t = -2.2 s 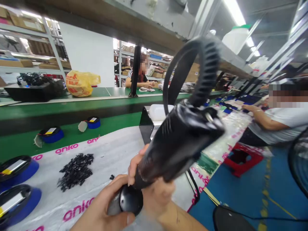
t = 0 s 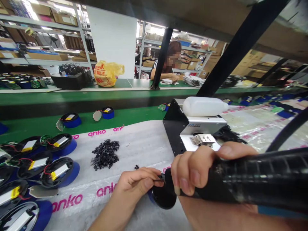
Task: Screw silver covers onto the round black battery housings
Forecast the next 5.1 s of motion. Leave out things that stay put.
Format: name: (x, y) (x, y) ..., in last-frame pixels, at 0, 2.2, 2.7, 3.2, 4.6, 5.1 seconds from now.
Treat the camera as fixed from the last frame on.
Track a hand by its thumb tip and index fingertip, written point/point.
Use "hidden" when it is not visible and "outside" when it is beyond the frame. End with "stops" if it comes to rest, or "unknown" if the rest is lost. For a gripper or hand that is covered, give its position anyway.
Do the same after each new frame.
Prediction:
black electric screwdriver: (241, 180) hidden hidden (156, 141) (163, 153) (163, 153)
white plastic glue bottle: (204, 107) (204, 107) (204, 107) (204, 107) (218, 180) (217, 188)
round black and blue battery housing: (163, 192) (124, 171) outside outside hidden hidden
round black and blue battery housing: (107, 113) (107, 113) (107, 113) (82, 95) (143, 192) (143, 191)
left hand: (154, 176)/(161, 184) (137, 172)/(134, 149) (32, 112)/(29, 107) (92, 119)/(94, 109) (153, 227)/(150, 179) (153, 221)/(152, 179)

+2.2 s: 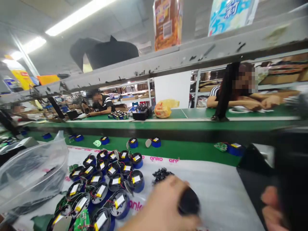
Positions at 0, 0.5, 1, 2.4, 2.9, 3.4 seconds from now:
black electric screwdriver: hidden hidden (226, 195) (243, 220) stops
round black and blue battery housing: (187, 202) (121, 142) (119, 142) hidden hidden hidden
round black and blue battery housing: (156, 142) (156, 142) (155, 142) outside outside outside
left hand: (198, 217)/(194, 189) (129, 137)/(127, 134) (157, 148)/(158, 140) outside outside outside/(209, 228)

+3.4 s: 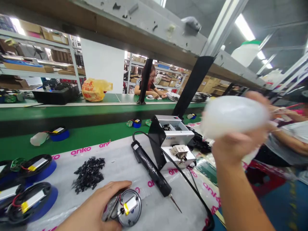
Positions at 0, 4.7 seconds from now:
white plastic glue bottle: (234, 117) (176, 123)

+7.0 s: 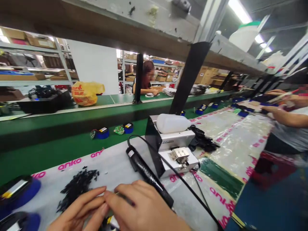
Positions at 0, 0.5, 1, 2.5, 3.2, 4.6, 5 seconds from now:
round black and blue battery housing: (110, 222) outside (114, 227) (112, 230) (121, 220) hidden hidden
round glossy black cover: hidden hidden hidden hidden hidden (216, 173) (234, 187)
right hand: (114, 210)/(103, 194) (128, 214)/(115, 192) (129, 228)/(118, 208) outside/(102, 229) (127, 224)/(116, 210) (206, 171)/(206, 165) (241, 179)/(218, 159)

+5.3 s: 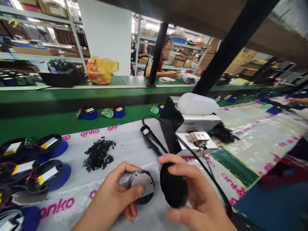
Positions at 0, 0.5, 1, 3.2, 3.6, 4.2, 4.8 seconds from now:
black electric screwdriver: (155, 144) (155, 144) (155, 144) (288, 112) (204, 160) (168, 109) (156, 123)
round black and blue battery housing: (141, 187) (141, 190) (141, 190) hidden (141, 191) (143, 193) (141, 195)
round glossy black cover: (173, 185) (161, 190) (155, 193) hidden (144, 191) (145, 194) (143, 198)
right hand: (174, 210)/(170, 172) (157, 202)/(155, 189) (153, 203)/(142, 179) outside/(245, 113) unknown

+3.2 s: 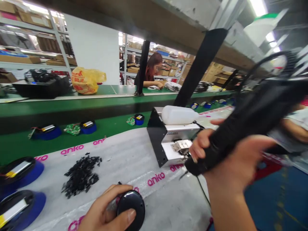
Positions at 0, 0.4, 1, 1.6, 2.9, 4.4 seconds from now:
black electric screwdriver: (243, 125) (175, 180) (142, 131) (137, 140) (197, 147) (301, 125)
round glossy black cover: hidden (131, 211) (132, 214) (131, 219) (132, 211) (131, 206)

